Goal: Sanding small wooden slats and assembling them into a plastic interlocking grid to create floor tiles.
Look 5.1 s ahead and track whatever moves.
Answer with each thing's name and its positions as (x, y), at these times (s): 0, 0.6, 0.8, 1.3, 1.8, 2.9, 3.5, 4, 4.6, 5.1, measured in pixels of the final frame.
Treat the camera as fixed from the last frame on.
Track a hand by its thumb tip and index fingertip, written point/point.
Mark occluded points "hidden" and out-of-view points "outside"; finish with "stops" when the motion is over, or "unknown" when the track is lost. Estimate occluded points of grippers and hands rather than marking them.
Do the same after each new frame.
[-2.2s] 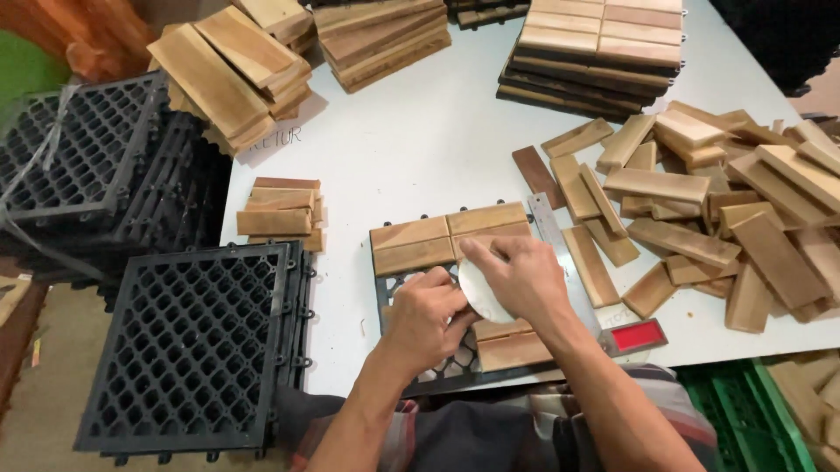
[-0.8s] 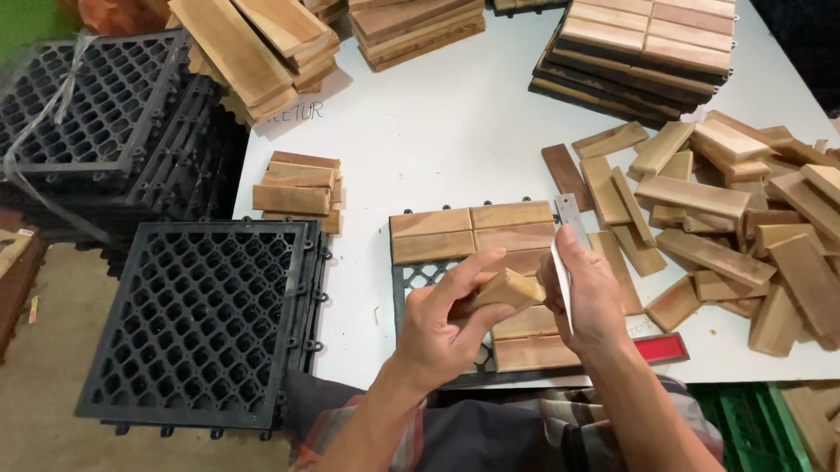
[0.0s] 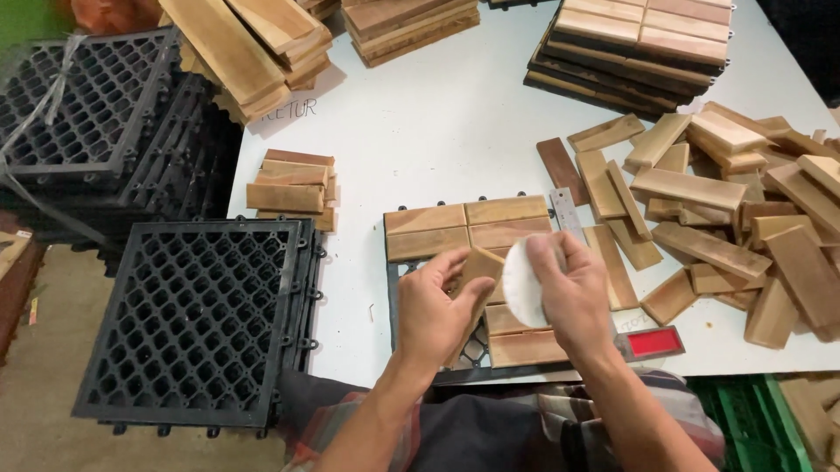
round white sanding disc: (528, 282) (525, 260) (526, 254) (553, 252) (532, 257) (529, 252) (470, 281) (497, 262) (450, 256) (461, 275)
light wooden slat: (472, 296) (486, 289) (494, 297) (461, 306) (450, 281) (452, 300) (436, 331) (450, 278) hidden hidden
left hand: (493, 278)/(471, 247) (500, 302)/(486, 276) (508, 309)/(496, 282) (467, 264)/(463, 236) (431, 245)/(421, 222) (473, 261)/(477, 273) (460, 288)/(458, 302) (471, 281)/(452, 294) (458, 308)/(449, 317) (456, 293)/(456, 302)
right hand: (527, 234)/(525, 261) (521, 220)/(526, 240) (531, 220)/(538, 232) (553, 212)/(552, 237) (479, 303)/(470, 279) (496, 282)/(526, 236) (485, 297)/(443, 272) (501, 270)/(481, 232) (466, 281)/(449, 248) (467, 303)/(451, 270)

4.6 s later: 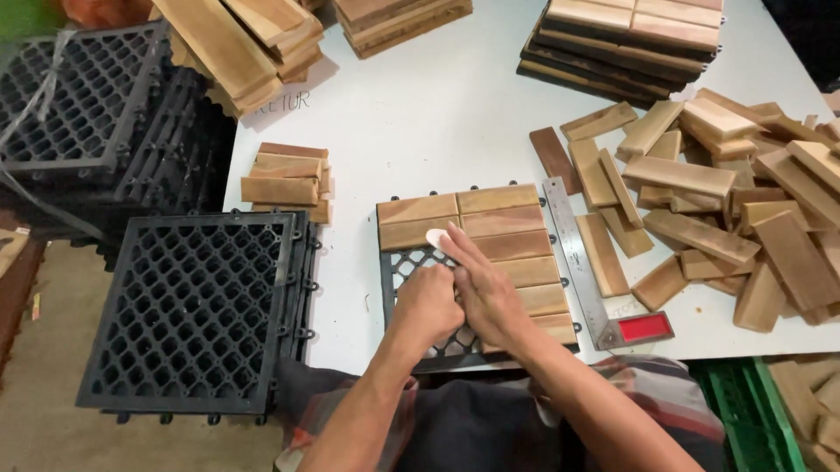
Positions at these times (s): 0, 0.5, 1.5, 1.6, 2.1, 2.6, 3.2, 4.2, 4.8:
round white sanding disc: (444, 245) (454, 264) (526, 217) (465, 246) (517, 219) (486, 233) (462, 240) (478, 243) (519, 222)
light wooden slat: hidden hidden (446, 265) (444, 268) (439, 284) (424, 294) (429, 303) (430, 310) (450, 302)
left hand: (452, 297)/(444, 306) (450, 282)/(450, 291) (465, 275)/(441, 288) (465, 274)/(445, 285) (466, 273)/(468, 277) (456, 285)/(458, 277) (440, 245)/(463, 266) (415, 225)/(463, 295) (436, 232)/(475, 294)
right hand: (460, 270)/(442, 238) (460, 291)/(444, 260) (540, 235)/(516, 199) (480, 281)/(463, 244) (527, 242)/(511, 204) (495, 262)/(479, 227) (487, 259)/(456, 236) (506, 258)/(480, 225) (547, 250)/(521, 202)

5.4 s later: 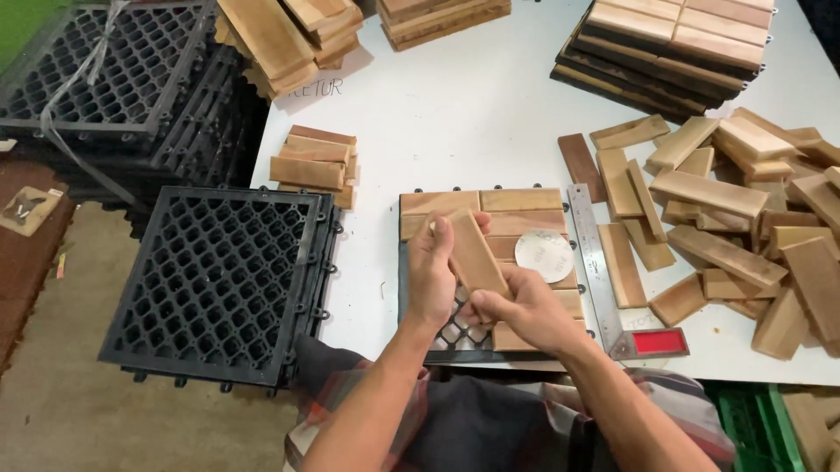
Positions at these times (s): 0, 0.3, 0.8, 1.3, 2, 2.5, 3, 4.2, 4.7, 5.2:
light wooden slat: (474, 257) (495, 234) (480, 241) (460, 260) (446, 251) stops
left hand: (441, 214)/(470, 220) (449, 225)/(451, 214) (431, 226)/(435, 218) (421, 286)/(423, 244) (416, 271)/(406, 251) (473, 249)/(450, 209) (493, 243)/(468, 203) (487, 239)/(474, 200) (487, 292)/(458, 248) (477, 224)/(454, 190)
right hand: (467, 297)/(461, 297) (523, 246)/(527, 231) (515, 254)/(531, 207) (486, 289)/(499, 237) (475, 268)/(485, 252) (459, 284)/(481, 242) (514, 251)/(550, 220) (469, 288)/(494, 247) (470, 301)/(494, 255) (462, 302)/(493, 257)

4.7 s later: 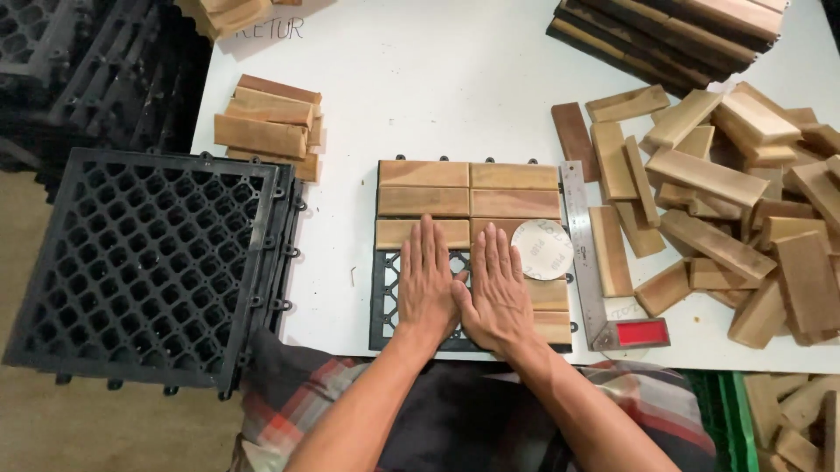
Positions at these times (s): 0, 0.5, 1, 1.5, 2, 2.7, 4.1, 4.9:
round white sanding disc: (542, 249) (542, 249) (542, 249) (542, 249) (542, 249) (542, 249) (503, 273) (483, 279)
light wooden slat: (706, 178) (706, 178) (706, 178) (706, 178) (753, 183) (521, 208) (444, 239) (419, 243)
left hand: (469, 275)/(440, 228) (461, 200)/(436, 161) (468, 218)/(447, 172) (669, 226)/(673, 172) (741, 214)/(765, 172) (480, 220)/(471, 179) (498, 220)/(456, 219) (453, 204)/(425, 228)
right hand: (451, 287)/(478, 237) (443, 289)/(477, 239) (489, 256)/(495, 224) (732, 251)/(769, 222) (786, 212)/outside (572, 220)/(576, 192) (507, 208)/(494, 243) (484, 212)/(486, 254)

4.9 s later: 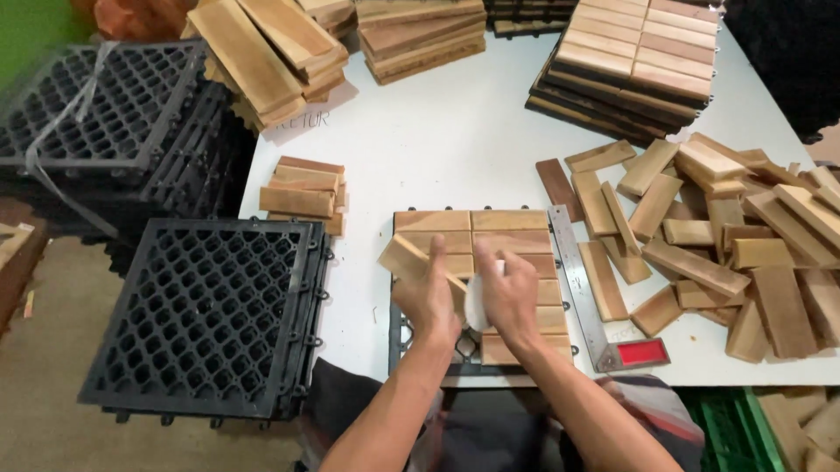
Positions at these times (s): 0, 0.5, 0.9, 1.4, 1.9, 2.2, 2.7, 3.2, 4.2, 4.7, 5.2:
round white sanding disc: (479, 299) (471, 297) (472, 302) (481, 294) (491, 287) (485, 282) (513, 271) (474, 275) (528, 273) (502, 280) (510, 278)
light wooden slat: (424, 273) (427, 268) (424, 265) (419, 274) (417, 278) (416, 276) (415, 276) (430, 277) (424, 281) (430, 286) (430, 244)
left hand: (448, 236)/(428, 262) (439, 235)/(433, 266) (441, 231)/(430, 259) (428, 237)/(414, 257) (430, 246)/(415, 263) (427, 240)/(415, 258) (422, 232)/(413, 262) (442, 227)/(429, 265) (422, 230)/(419, 267) (421, 237)/(424, 277) (395, 230)/(414, 221)
right hand: (475, 244)/(481, 281) (450, 245)/(476, 272) (452, 255)/(475, 284) (474, 248)/(480, 291) (491, 227)/(486, 266) (475, 234)/(471, 266) (521, 215)/(512, 261) (487, 228)/(483, 267) (540, 216)/(517, 249) (507, 227)/(500, 245) (512, 238)/(480, 228)

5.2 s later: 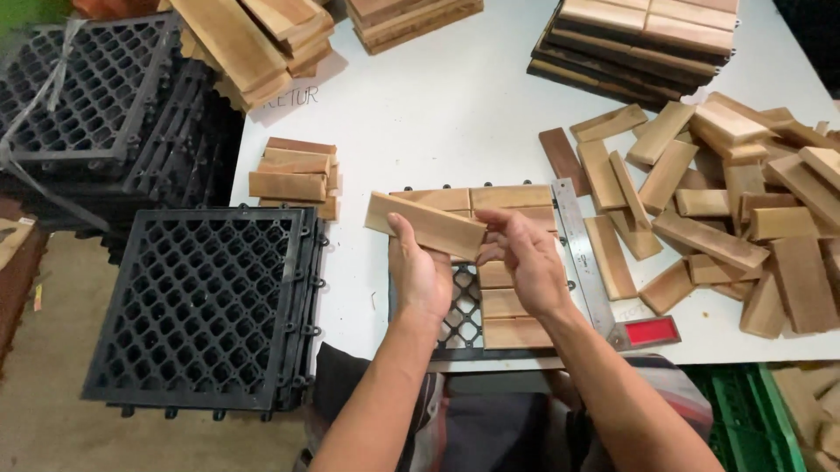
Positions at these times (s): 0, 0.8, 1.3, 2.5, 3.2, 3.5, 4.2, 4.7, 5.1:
round white sanding disc: (513, 260) (530, 258) (530, 258) (531, 252) (504, 270) (521, 254) (514, 280) stops
light wooden slat: (427, 227) (471, 210) (482, 209) (446, 251) (470, 248) (486, 218) (437, 246) (429, 250) (430, 254)
left hand: (388, 214)/(410, 202) (436, 216)/(426, 194) (455, 227)/(429, 189) (459, 227)/(457, 241) (476, 252)/(477, 243) (445, 220)/(402, 223) (462, 224)/(446, 239) (451, 211)/(430, 236) (436, 214)/(426, 248)
right hand: (514, 219)/(480, 208) (531, 228)/(547, 196) (547, 209)/(548, 188) (505, 276)/(535, 238) (463, 264)/(473, 243) (530, 221)/(534, 225) (522, 217)/(507, 244) (507, 224)/(513, 253) (517, 221)/(518, 256)

